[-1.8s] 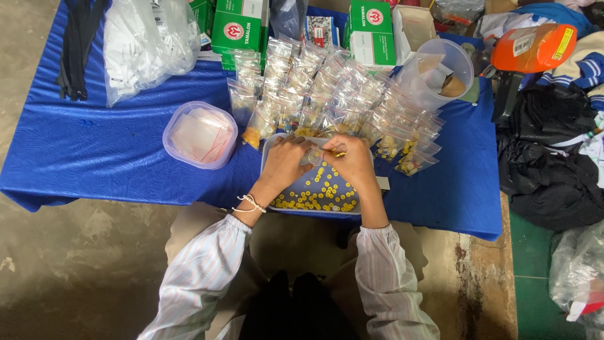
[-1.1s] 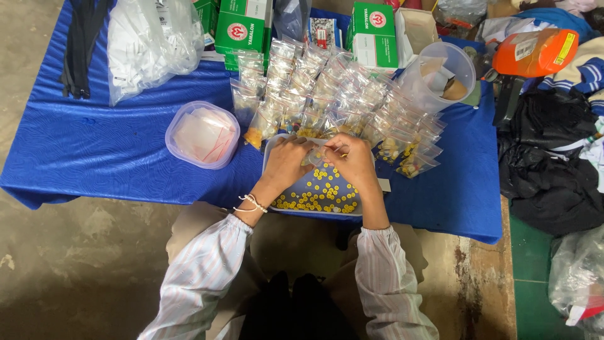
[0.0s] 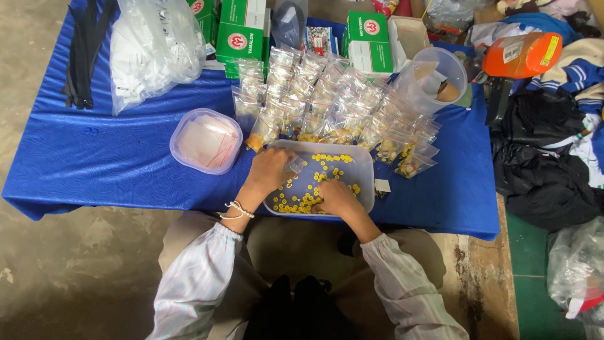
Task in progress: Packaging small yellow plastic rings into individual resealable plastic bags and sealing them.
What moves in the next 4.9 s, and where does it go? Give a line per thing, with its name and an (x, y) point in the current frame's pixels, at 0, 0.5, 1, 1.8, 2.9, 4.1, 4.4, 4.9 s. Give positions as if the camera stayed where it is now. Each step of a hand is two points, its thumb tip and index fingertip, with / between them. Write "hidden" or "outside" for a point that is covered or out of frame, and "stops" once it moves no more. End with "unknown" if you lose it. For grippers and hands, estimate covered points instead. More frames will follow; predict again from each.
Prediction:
small clear zip bag with yellow rings: (294, 164) (304, 158) (318, 159) (319, 157) (298, 143) (304, 146) (307, 156) (311, 165)
pinch of small yellow plastic rings: hidden (325, 186) (335, 155) (330, 148) hidden hidden hidden hidden
left hand: (292, 175)/(293, 160) (302, 166)/(302, 151) (320, 167)/(320, 153) (322, 167)/(325, 147) (304, 151)/(301, 138) (306, 155)/(308, 137) (304, 165)/(310, 149) (311, 175)/(314, 161)
right hand: (310, 210)/(324, 200) (326, 191)/(323, 183) (337, 159)/(337, 146) (332, 150)/(331, 145) (340, 168)/(334, 157) (310, 209)/(310, 206) (325, 175)/(325, 168) (320, 167)/(320, 153)

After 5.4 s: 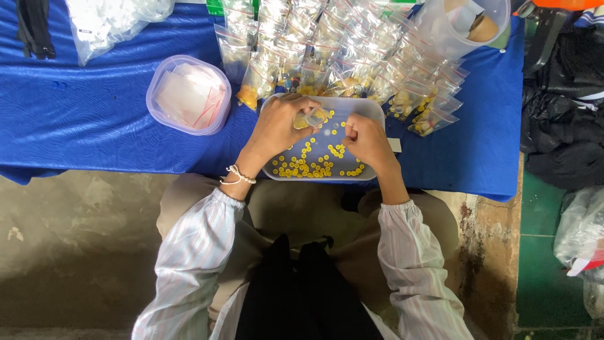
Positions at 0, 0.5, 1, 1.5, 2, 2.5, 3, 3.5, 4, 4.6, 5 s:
left hand: (311, 130)/(318, 109) (308, 127)/(316, 106) (308, 125)/(313, 102) (306, 124)/(313, 100) (305, 122)/(313, 99) (304, 123)/(312, 98) (306, 123)/(312, 103) (313, 132)/(318, 114) (309, 128)/(316, 108) (311, 134)/(315, 116) (315, 139)/(318, 122)
right hand: (347, 139)/(350, 136) (330, 142)/(333, 137) (359, 145)/(365, 127) (328, 148)/(339, 141) (297, 172)/(291, 145) (308, 160)/(307, 157) (313, 156)/(313, 155) (339, 126)/(336, 117) (325, 168)/(327, 159) (336, 141)/(334, 130) (335, 129)/(330, 110)

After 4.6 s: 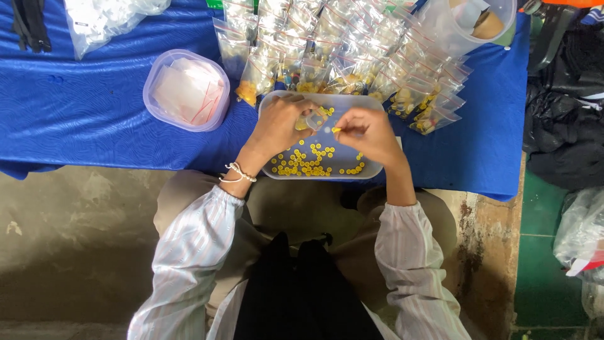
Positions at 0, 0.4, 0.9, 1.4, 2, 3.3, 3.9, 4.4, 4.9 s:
small clear zip bag with yellow rings: (311, 120) (314, 124) (317, 122) (321, 110) (326, 105) (308, 85) (300, 93) (304, 100) (318, 119)
left hand: (311, 131)/(315, 113) (314, 137)/(318, 119) (316, 134)/(319, 115) (330, 124)/(325, 98) (324, 120)/(316, 115) (311, 99)/(306, 78) (303, 89)/(298, 75) (312, 106)/(307, 86) (318, 132)/(322, 112)
right hand: (336, 138)/(334, 128) (335, 127)/(330, 107) (335, 114)/(335, 104) (345, 109)/(343, 109) (347, 108)/(351, 110) (326, 146)/(336, 137) (315, 161)/(319, 162) (322, 150)/(324, 145) (338, 114)/(340, 103)

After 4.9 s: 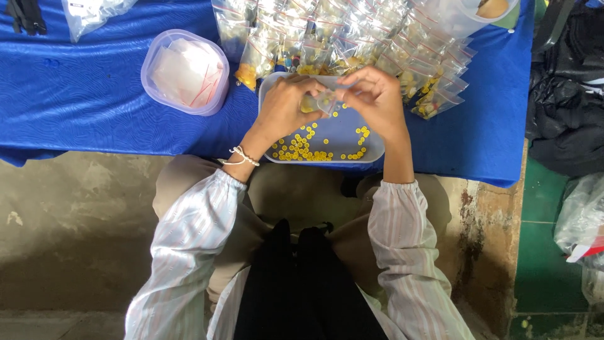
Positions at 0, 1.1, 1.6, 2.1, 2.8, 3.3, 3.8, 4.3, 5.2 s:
small clear zip bag with yellow rings: (320, 100) (307, 81) (314, 89) (305, 76) (307, 76) (317, 96) (316, 95) (319, 94) (333, 90)
left hand: (320, 114)/(324, 93) (312, 93)/(310, 70) (312, 104)/(313, 82) (309, 89)/(305, 66) (308, 93)/(307, 68) (317, 110)/(320, 89) (317, 109)/(316, 90) (333, 109)/(323, 84) (325, 94)/(328, 100)
right hand: (341, 94)/(342, 82) (329, 109)/(328, 107) (330, 84)/(331, 74) (287, 143)/(304, 131) (302, 151)/(301, 149) (334, 101)/(334, 87) (333, 93)/(334, 80) (336, 88)/(334, 88) (351, 69)/(347, 76)

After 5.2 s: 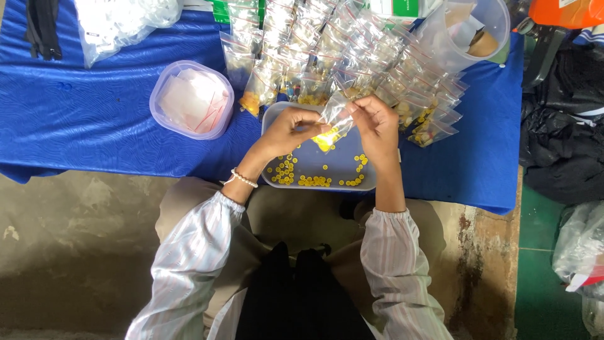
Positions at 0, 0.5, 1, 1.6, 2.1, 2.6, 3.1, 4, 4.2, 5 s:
small clear zip bag with yellow rings: (333, 123) (332, 125) (351, 95) (326, 94) (330, 90) (330, 90) (330, 90) (330, 90) (330, 90) hidden
small empty clear zip bag: hidden hidden hidden hidden hidden (221, 80) (335, 104) (328, 114) (331, 110) (335, 106)
left hand: (326, 126)/(328, 131) (329, 129)/(324, 141) (259, 82)/(265, 69) (191, 93)/(187, 80) (219, 111)/(201, 95) (232, 88)/(231, 85) (334, 101)/(337, 100) (326, 107)/(331, 106) (324, 113)/(323, 101) (321, 117)/(332, 92)
right hand: (350, 104)/(347, 110) (350, 101)/(347, 108) (367, 95)/(360, 86) (333, 86)/(325, 84) (349, 93)/(353, 68) (340, 117)/(339, 102) (327, 109)/(330, 107) (333, 112)/(332, 114) (344, 107)/(344, 104) (343, 115)/(340, 106)

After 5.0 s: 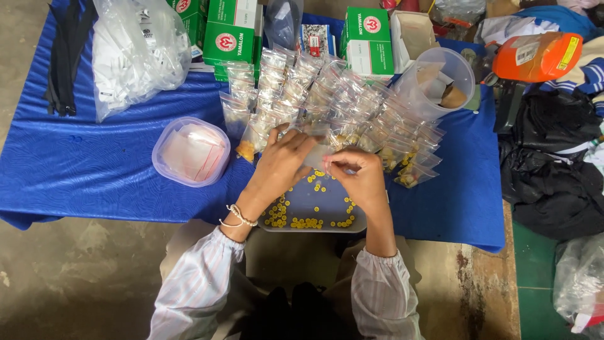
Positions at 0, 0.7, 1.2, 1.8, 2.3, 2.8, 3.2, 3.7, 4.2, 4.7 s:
small empty clear zip bag: (318, 157) (327, 160) (318, 162) (294, 157) (293, 144) (295, 143) (303, 149) (302, 150) (303, 150) (310, 159)
left hand: (307, 165)/(315, 144) (334, 173)/(334, 152) (322, 168)/(320, 155) (299, 170)/(293, 144) (300, 155)/(295, 129) (300, 157)/(296, 127) (308, 169)/(305, 131) (303, 166)/(305, 140) (303, 165)/(305, 139) (313, 170)/(306, 155)
right hand: (326, 164)/(322, 157) (328, 165)/(324, 162) (324, 164)/(319, 158) (281, 198)/(290, 188) (281, 209)/(281, 204) (292, 211)/(293, 207) (295, 214)/(298, 219) (288, 222)/(289, 220) (298, 202)/(300, 197) (325, 160)/(331, 152)

